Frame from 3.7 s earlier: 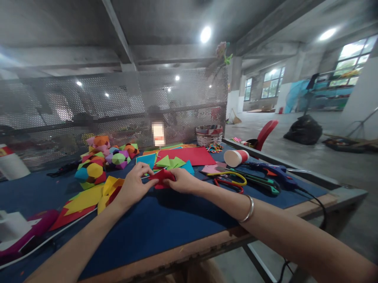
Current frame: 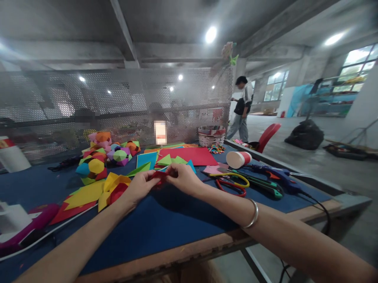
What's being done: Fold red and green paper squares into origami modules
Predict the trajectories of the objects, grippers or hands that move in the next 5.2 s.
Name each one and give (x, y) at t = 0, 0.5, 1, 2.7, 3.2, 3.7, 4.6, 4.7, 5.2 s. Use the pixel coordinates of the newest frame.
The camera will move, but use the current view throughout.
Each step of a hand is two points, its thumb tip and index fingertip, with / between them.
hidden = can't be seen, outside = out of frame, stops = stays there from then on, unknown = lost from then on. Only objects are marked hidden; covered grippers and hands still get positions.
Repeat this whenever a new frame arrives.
red origami paper module: (161, 178) (160, 174) (164, 170) (162, 177) (159, 180) (158, 178) (145, 194) (140, 199) (126, 191)
right hand: (159, 177)/(161, 173) (158, 177)/(160, 174) (162, 173)/(164, 169) (157, 178)/(158, 176) (155, 182)/(156, 182) (157, 180)/(159, 177) (149, 187)/(152, 185) (144, 192)/(147, 189) (123, 195)/(127, 187)

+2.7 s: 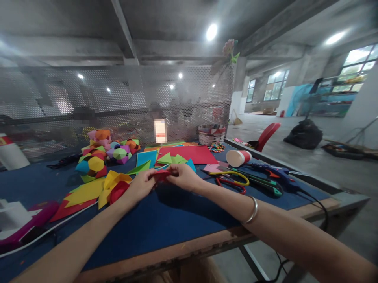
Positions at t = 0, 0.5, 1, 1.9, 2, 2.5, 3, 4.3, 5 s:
red origami paper module: (162, 175) (160, 178) (158, 175) (145, 191) (140, 197) (126, 188) (128, 196) stops
green paper square: (141, 167) (141, 167) (141, 167) (141, 167) (141, 167) (141, 167) (137, 170) (169, 190) (177, 202)
right hand: (157, 176)/(158, 174) (155, 180)/(156, 180) (157, 177)/(159, 175) (149, 185)/(152, 183) (145, 190)/(147, 187) (123, 192)/(127, 185) (134, 178)/(138, 172) (179, 191)/(177, 197) (191, 200)/(188, 208)

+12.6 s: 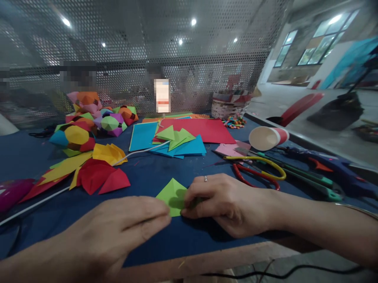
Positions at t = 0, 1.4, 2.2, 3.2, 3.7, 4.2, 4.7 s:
green paper square: (172, 197) (177, 200) (167, 191) (161, 195) (162, 195) (165, 204) (167, 198)
right hand: (204, 208)/(183, 222) (236, 203)/(225, 221) (173, 198)/(189, 196) (171, 195)/(165, 193) (195, 192)/(186, 207) (183, 207)/(179, 210) (185, 212)/(182, 217)

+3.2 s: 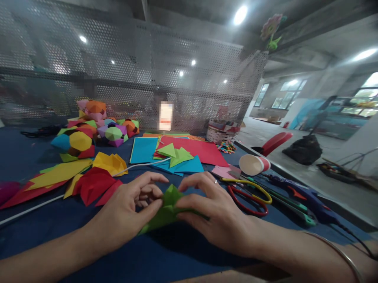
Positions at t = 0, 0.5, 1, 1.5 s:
green paper square: (169, 209) (167, 210) (169, 220) (173, 213)
left hand: (164, 200)/(166, 186) (151, 193)/(156, 176) (151, 204)/(156, 211) (160, 231)/(169, 235)
right hand: (178, 209)/(173, 207) (199, 209)/(190, 223) (188, 224)/(182, 227) (189, 230)/(185, 235)

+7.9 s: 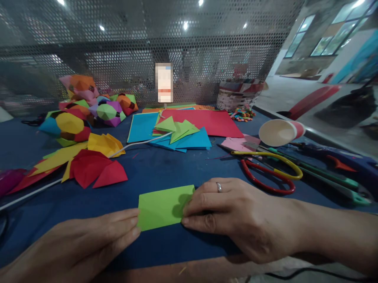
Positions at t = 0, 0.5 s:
right hand: (204, 232)/(181, 229) (203, 242)/(181, 230)

